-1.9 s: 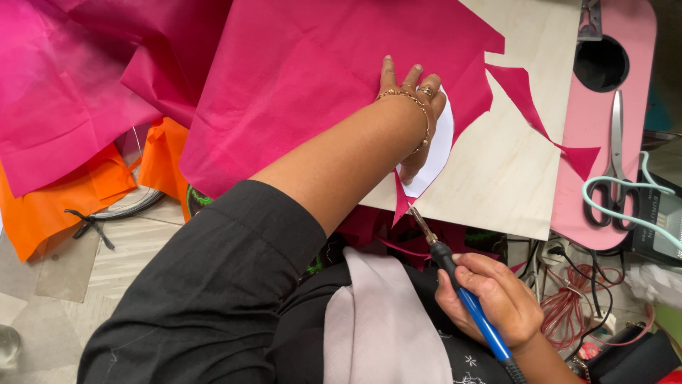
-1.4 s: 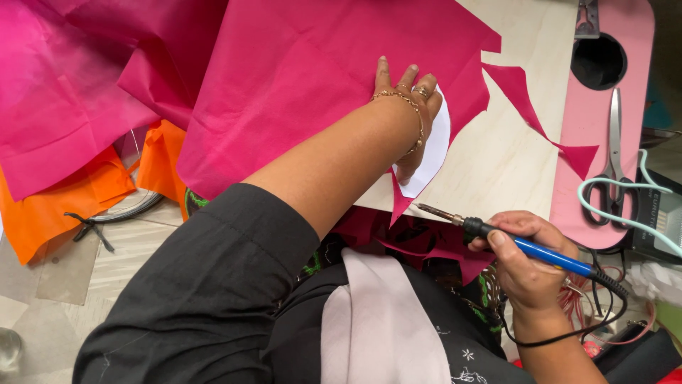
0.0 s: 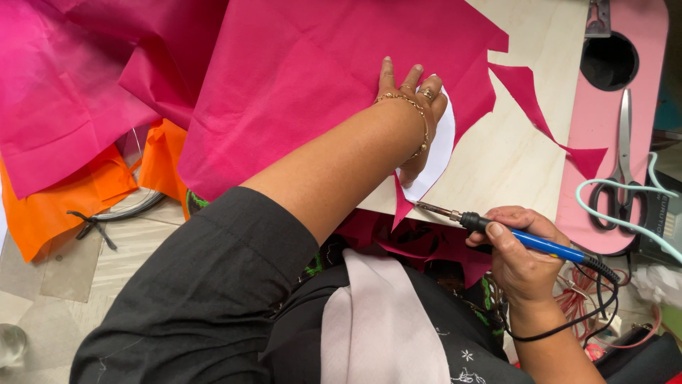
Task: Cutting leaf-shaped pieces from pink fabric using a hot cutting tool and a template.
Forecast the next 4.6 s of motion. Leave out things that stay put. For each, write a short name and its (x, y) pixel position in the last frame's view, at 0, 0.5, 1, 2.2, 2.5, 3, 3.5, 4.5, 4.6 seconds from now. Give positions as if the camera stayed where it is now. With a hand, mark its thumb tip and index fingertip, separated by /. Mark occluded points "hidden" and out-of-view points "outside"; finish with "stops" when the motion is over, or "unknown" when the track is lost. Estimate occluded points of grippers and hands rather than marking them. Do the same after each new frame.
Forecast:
blue and black soldering iron: (507, 234) (512, 235) (514, 237) (487, 126) (474, 121) (472, 118) (476, 119) (521, 9) (514, 10)
large pink fabric sheet: (256, 75) (256, 75) (256, 75) (256, 75) (237, 71) (234, 73) (234, 67) stops
left hand: (403, 191)/(445, 96) (402, 190)/(445, 96) (403, 191)/(444, 96) (413, 188)/(422, 72) (385, 128)/(362, 65) (369, 123)/(367, 63) (411, 145)/(423, 102) (476, 185)/(432, 123) (477, 185)/(433, 123)
right hand: (491, 227)/(496, 224) (496, 229)/(502, 226) (502, 230)/(506, 230) (420, 137)/(478, 110) (419, 135)/(468, 109) (421, 138)/(464, 113) (424, 134)/(465, 112) (494, 22)/(499, 25) (486, 26)/(488, 28)

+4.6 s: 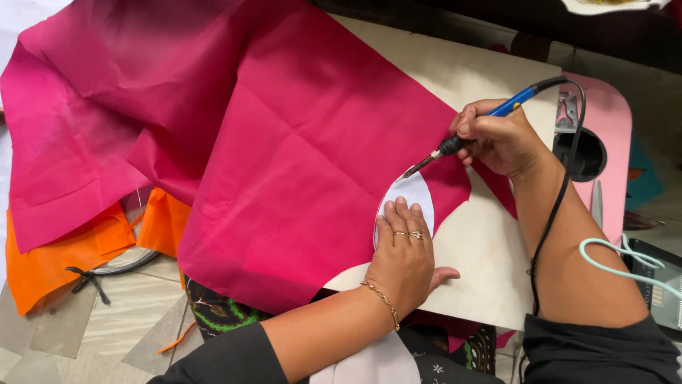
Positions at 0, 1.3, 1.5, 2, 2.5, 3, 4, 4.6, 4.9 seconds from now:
blue and black soldering iron: (486, 121) (463, 112) (466, 108) (472, 103) (478, 99) (485, 98) (503, 95) (607, 180) (613, 167)
left hand: (458, 273)/(416, 211) (460, 272)/(416, 208) (460, 271)/(415, 207) (460, 268)/(414, 202) (462, 259)/(418, 199) (462, 259)/(421, 196) (459, 258)/(421, 196) (430, 254)/(409, 196) (426, 254)/(404, 187)
right hand: (462, 132)/(465, 132) (442, 130)/(445, 130) (446, 126)/(450, 127) (451, 121)/(455, 123) (453, 118)/(458, 114) (463, 114)/(466, 116) (478, 112)/(478, 114) (607, 173)/(594, 166) (616, 155)/(594, 153)

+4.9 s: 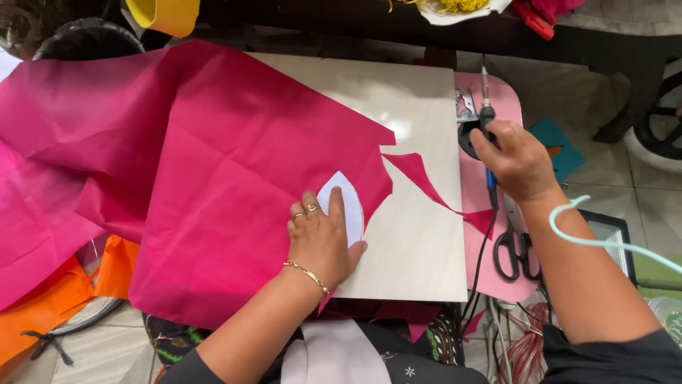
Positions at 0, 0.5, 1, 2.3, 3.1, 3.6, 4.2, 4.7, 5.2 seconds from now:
blue and black soldering iron: (489, 142) (472, 134) stops
white leaf-shaped paper template: (340, 217) (344, 219) (344, 212) (342, 221) (365, 220) (350, 224) (329, 238) (290, 237) (260, 179)
pink leaf-shaped fabric piece: hidden hidden hidden hidden hidden hidden (343, 198) (314, 241) (446, 26)
left hand: (361, 248)/(331, 190) (357, 243)/(316, 180) (335, 207)/(315, 180) (346, 139)/(349, 116) (330, 151)/(356, 156) (346, 217)/(329, 216) (307, 207)/(311, 188) (288, 258)/(315, 157) (236, 171)/(251, 155)
right hand: (491, 132)/(477, 134) (475, 128)/(464, 128) (414, 179)/(421, 157) (346, 214)/(365, 190) (379, 222)/(396, 198) (374, 223)/(380, 206) (341, 243)/(348, 240) (313, 269)/(305, 219) (463, 31)/(475, 16)

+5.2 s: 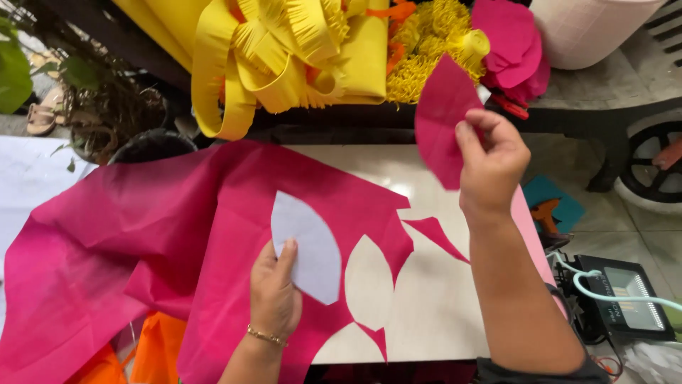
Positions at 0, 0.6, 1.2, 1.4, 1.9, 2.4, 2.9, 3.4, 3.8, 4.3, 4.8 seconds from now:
white leaf-shaped paper template: (306, 246) (309, 272) (306, 252) (340, 241) (476, 239) (431, 227) (373, 218) (371, 222) stops
pink leaf-shaped fabric piece: (448, 122) (525, 13) hidden hidden hidden hidden hidden hidden hidden hidden hidden
left hand: (289, 241)/(298, 226) (302, 266)/(301, 261) (292, 246)/(291, 235) (299, 253)/(309, 231) (340, 301)/(323, 262) (346, 296)/(330, 266) (355, 252)/(346, 221) (356, 252)/(355, 224) (355, 251)/(353, 226) (363, 238)/(353, 226) (364, 237)/(360, 213)
right hand: (461, 125)/(468, 115) (543, 15)/(553, 1) (331, 230)/(349, 179) (362, 248)/(380, 197) (491, 252)/(494, 242) (447, 236)/(450, 222) (389, 215)/(384, 202) (385, 222)/(380, 210) (409, 267)/(406, 251) (407, 280)/(404, 266) (406, 279)/(404, 267)

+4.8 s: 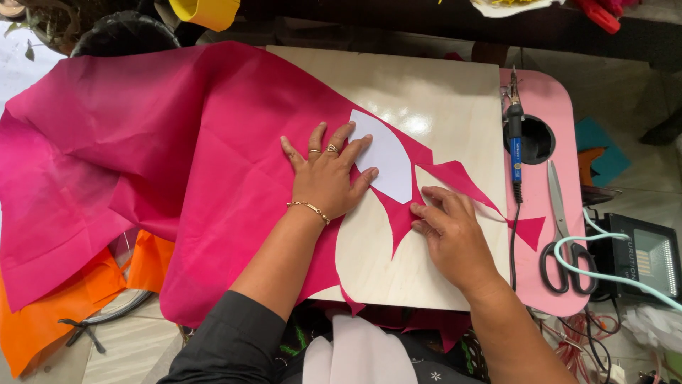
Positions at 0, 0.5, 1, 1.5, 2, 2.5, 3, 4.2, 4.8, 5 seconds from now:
blue and black soldering iron: (516, 137) (516, 137) (516, 137) (516, 137) (516, 137) (516, 137) (516, 137) (516, 137) (514, 139) (530, 140)
left hand: (370, 170)/(368, 141) (368, 170)/(369, 145) (373, 171)/(368, 143) (373, 172)/(369, 143) (374, 173)/(369, 141) (378, 173)/(368, 137) (374, 139)/(361, 133) (391, 180)/(381, 143) (393, 183)/(377, 153) (393, 184)/(379, 152)
right hand: (412, 222)/(411, 209) (413, 223)/(413, 210) (412, 223)/(414, 210) (413, 223)/(414, 210) (414, 222)/(405, 200) (414, 223)/(406, 202) (413, 224)/(407, 202) (532, 152)/(538, 145) (509, 149)/(522, 146) (525, 147)/(533, 148)

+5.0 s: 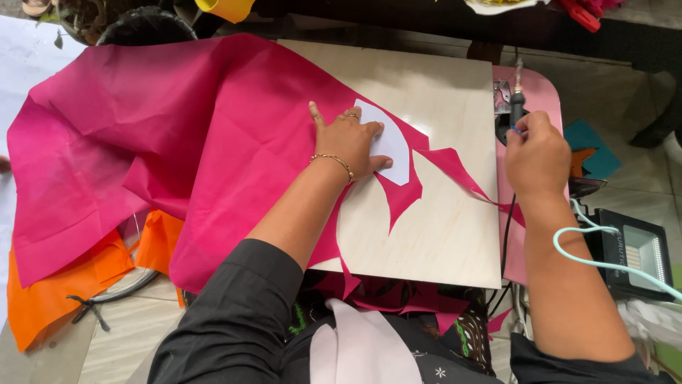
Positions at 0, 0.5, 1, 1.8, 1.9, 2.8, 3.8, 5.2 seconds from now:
blue and black soldering iron: (517, 123) (518, 156) (516, 159) (441, 103) (438, 103) (430, 102) (429, 103) (446, 113)
left hand: (391, 164)/(379, 135) (390, 164)/(379, 131) (391, 164)/(372, 114) (389, 163)/(365, 111) stops
right hand: (514, 133)/(521, 133) (533, 164)/(523, 151) (519, 186)/(514, 152) (432, 104)/(434, 97) (430, 102)/(431, 96) (422, 104)/(422, 99) (420, 106)/(421, 101) (434, 117)/(437, 109)

